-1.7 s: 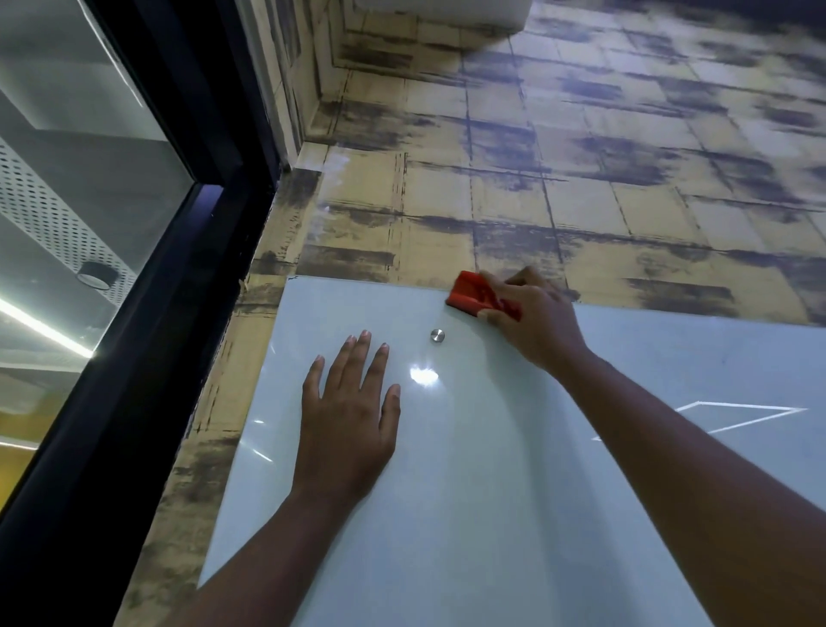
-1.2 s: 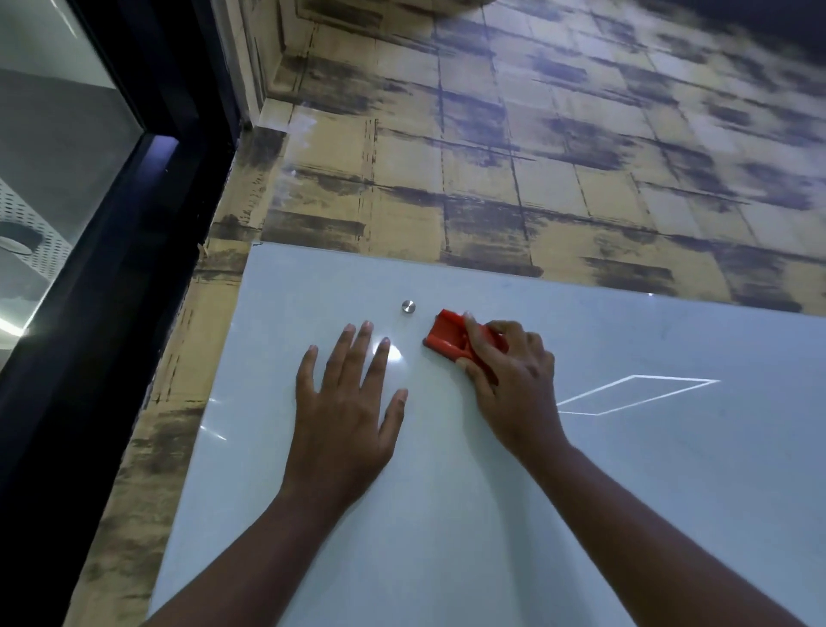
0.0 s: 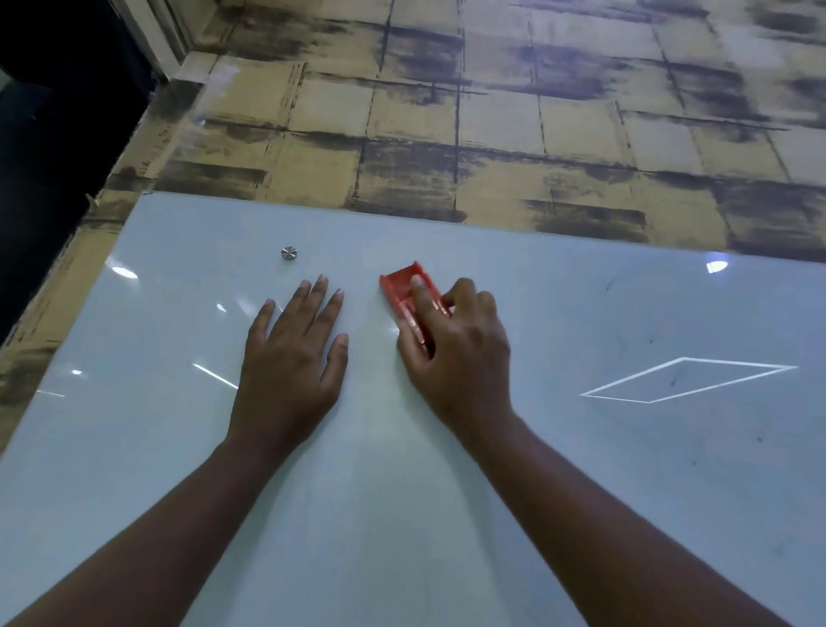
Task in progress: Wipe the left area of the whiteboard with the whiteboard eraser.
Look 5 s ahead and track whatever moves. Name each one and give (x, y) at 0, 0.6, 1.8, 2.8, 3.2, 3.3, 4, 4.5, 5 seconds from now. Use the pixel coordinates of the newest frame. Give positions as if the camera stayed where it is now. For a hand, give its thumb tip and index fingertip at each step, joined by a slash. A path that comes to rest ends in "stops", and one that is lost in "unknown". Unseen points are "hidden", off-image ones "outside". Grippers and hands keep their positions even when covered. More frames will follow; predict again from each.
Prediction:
red whiteboard eraser: (414, 304) (556, 323) (518, 457) (514, 606) outside outside outside outside outside
left hand: (336, 337)/(331, 290) (336, 353)/(324, 302) (316, 412)/(309, 352) (289, 560)/(277, 482) outside/(265, 563) outside/(260, 592) outside outside outside
right hand: (411, 326)/(425, 282) (549, 337)/(575, 302) (502, 486)/(536, 430) outside/(529, 587) outside outside outside outside outside

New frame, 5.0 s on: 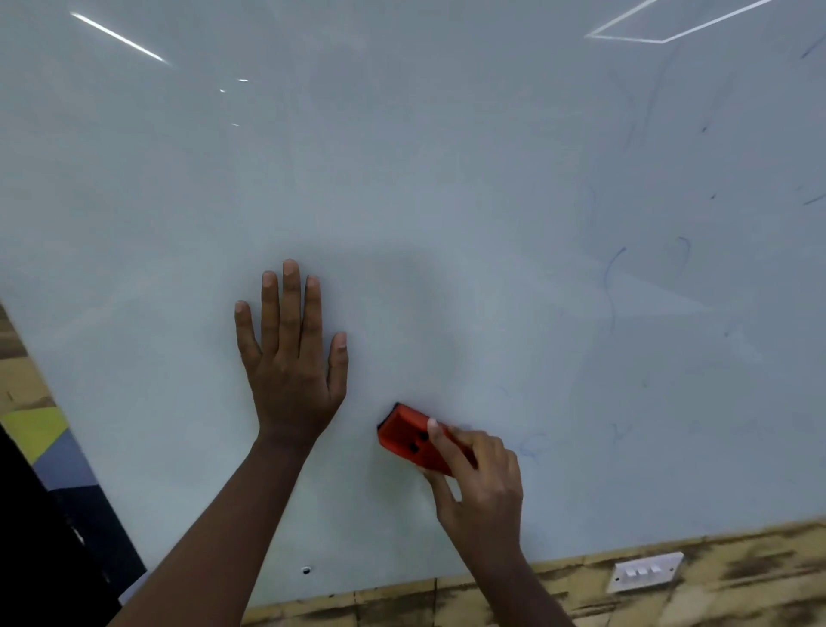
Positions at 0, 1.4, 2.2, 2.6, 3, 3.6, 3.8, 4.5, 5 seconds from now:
red whiteboard eraser: (423, 441) (463, 440) (422, 560) (488, 546) (363, 573) (453, 557) (440, 525) (551, 559) (502, 509)
left hand: (328, 328)/(294, 278) (334, 393)/(306, 351) (351, 460)/(322, 421) (345, 491)/(318, 446) (328, 518)/(307, 470) (281, 522)/(272, 483) (319, 509)/(310, 466) (445, 473)/(434, 429) (438, 454)/(435, 412)
right hand: (431, 461)/(447, 416) (447, 461)/(483, 430) (444, 570)/(429, 548) (481, 579)/(500, 546) (349, 580)/(378, 564) (453, 552)/(467, 557) (430, 527)/(450, 524) (560, 554)/(552, 566) (503, 532)/(527, 493)

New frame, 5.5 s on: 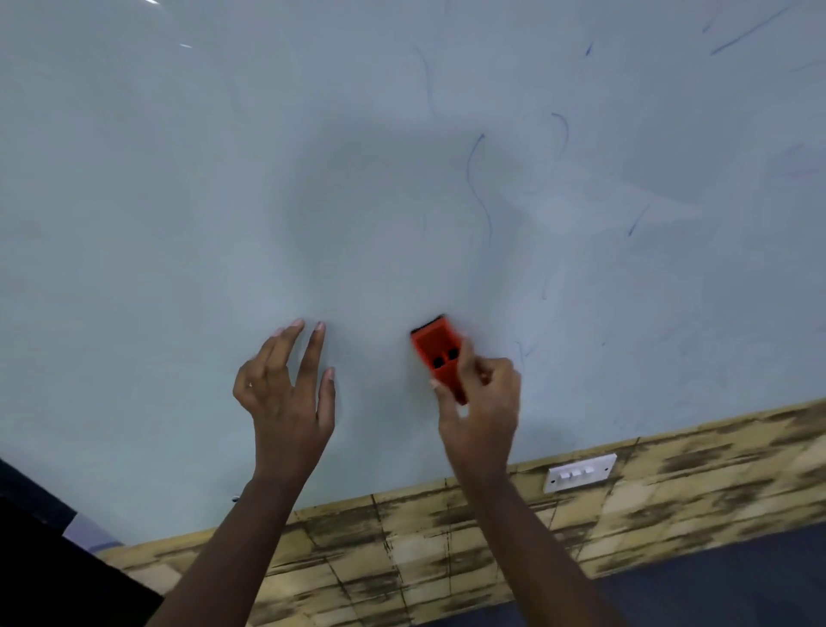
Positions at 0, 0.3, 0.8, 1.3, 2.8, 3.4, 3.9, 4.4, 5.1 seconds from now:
red whiteboard eraser: (445, 357) (395, 419) (472, 296) (469, 252) (391, 129) outside outside outside outside
left hand: (317, 367)/(306, 328) (318, 367)/(304, 328) (290, 328)/(283, 286) (270, 206)/(237, 139) (196, 48)/outside (205, 36)/outside (203, 32)/outside outside outside
right hand: (439, 379)/(474, 336) (404, 430)/(398, 389) (453, 319)/(502, 271) (465, 268)/(508, 210) (383, 170)/(408, 67) (395, 31)/outside outside outside outside

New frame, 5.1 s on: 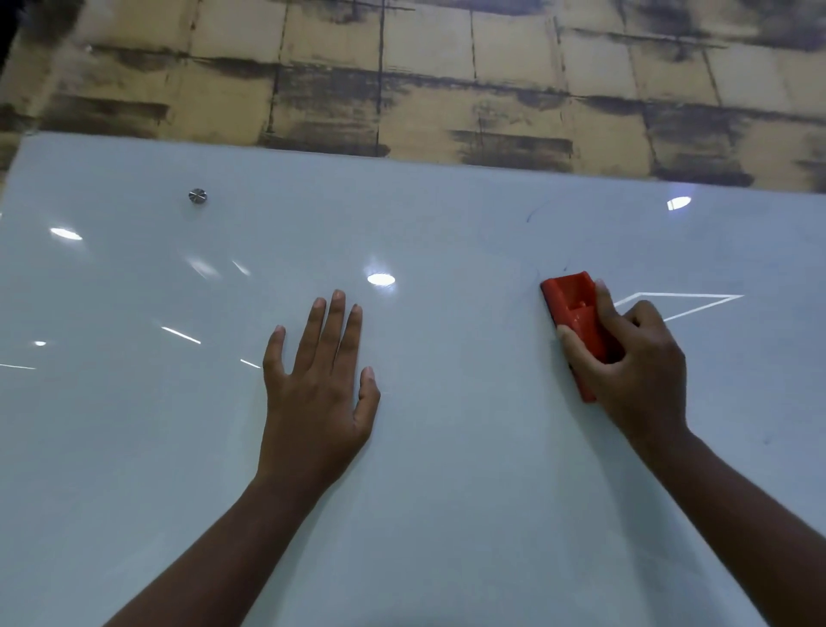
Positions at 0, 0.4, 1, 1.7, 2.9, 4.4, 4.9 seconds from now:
red whiteboard eraser: (582, 330) (447, 385) (579, 266) (582, 223) (612, 226) (641, 338) (702, 388)
left hand: (357, 368)/(344, 308) (357, 368)/(344, 307) (373, 298)/(360, 249) (374, 298)/(363, 248) (395, 308)/(376, 258) (557, 376)/(542, 321) (554, 410)/(541, 351)
right hand: (563, 335)/(596, 286) (453, 406)/(455, 334) (561, 261)/(598, 219) (571, 216)/(610, 180) (599, 227)/(648, 197) (659, 362)/(673, 312) (699, 412)/(718, 361)

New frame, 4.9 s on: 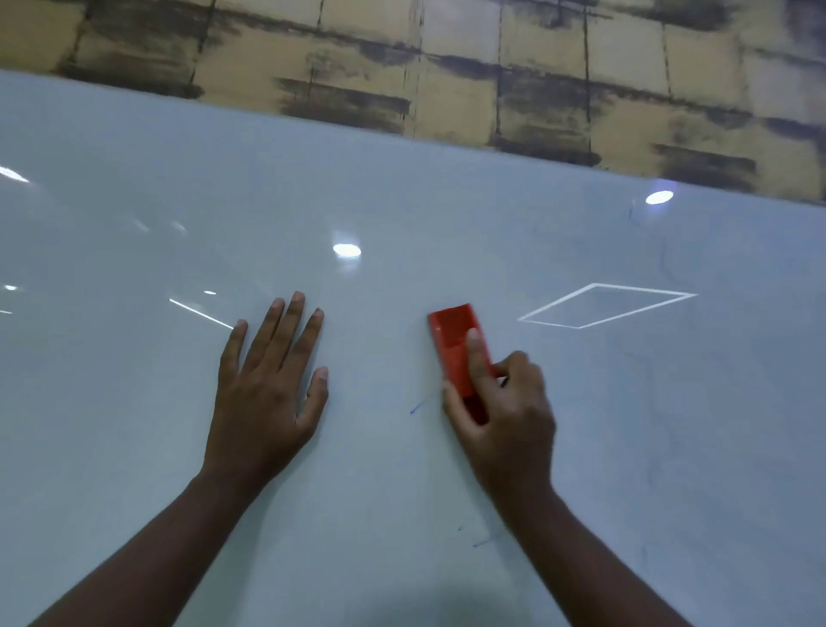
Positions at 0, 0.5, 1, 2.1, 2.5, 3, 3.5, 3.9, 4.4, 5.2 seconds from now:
red whiteboard eraser: (463, 358) (479, 415) (393, 475) outside outside outside outside outside outside outside
left hand: (313, 368)/(307, 309) (291, 401)/(288, 341) (271, 462)/(266, 399) outside/(203, 572) outside/(190, 606) outside outside outside outside outside
right hand: (456, 382)/(483, 333) (486, 444)/(506, 394) (392, 497)/(410, 447) outside outside outside outside outside outside outside

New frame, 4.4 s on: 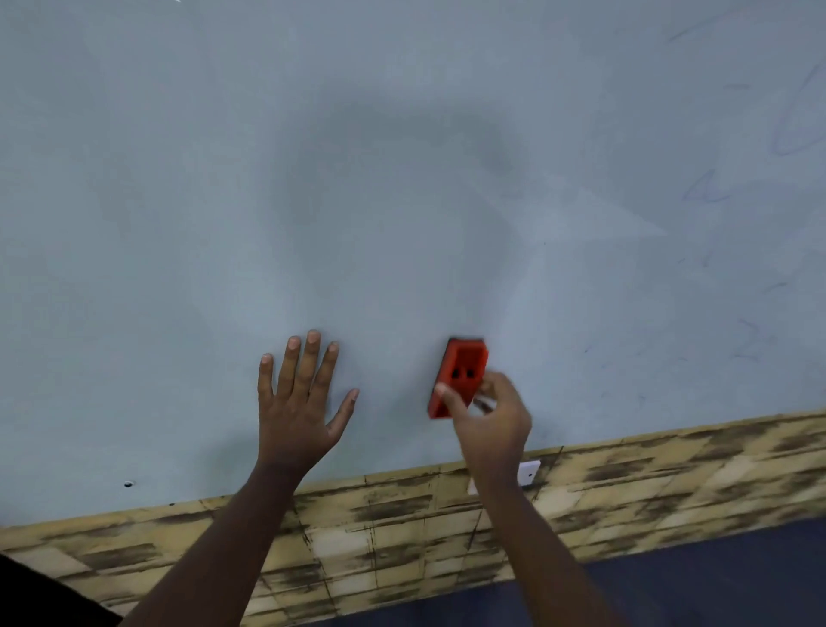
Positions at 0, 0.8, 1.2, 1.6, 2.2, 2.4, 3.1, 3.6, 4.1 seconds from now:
red whiteboard eraser: (458, 378) (425, 451) (373, 424) (477, 450) (511, 416) (495, 365) (570, 439) (609, 373) (579, 357)
left hand: (348, 387)/(322, 341) (306, 436)/(297, 388) (301, 426)/(295, 384) (361, 415)/(361, 373) (407, 391)/(408, 353) (415, 382)/(417, 345) (469, 320)/(471, 275) (471, 325)/(474, 277) (476, 330)/(474, 286)
right hand: (440, 387)/(469, 380) (416, 453)/(425, 463) (371, 420)/(376, 430) (485, 447)/(482, 454) (518, 409)/(523, 410) (497, 364)/(526, 366) (579, 432)/(572, 438) (608, 371)/(641, 374) (567, 369)/(610, 333)

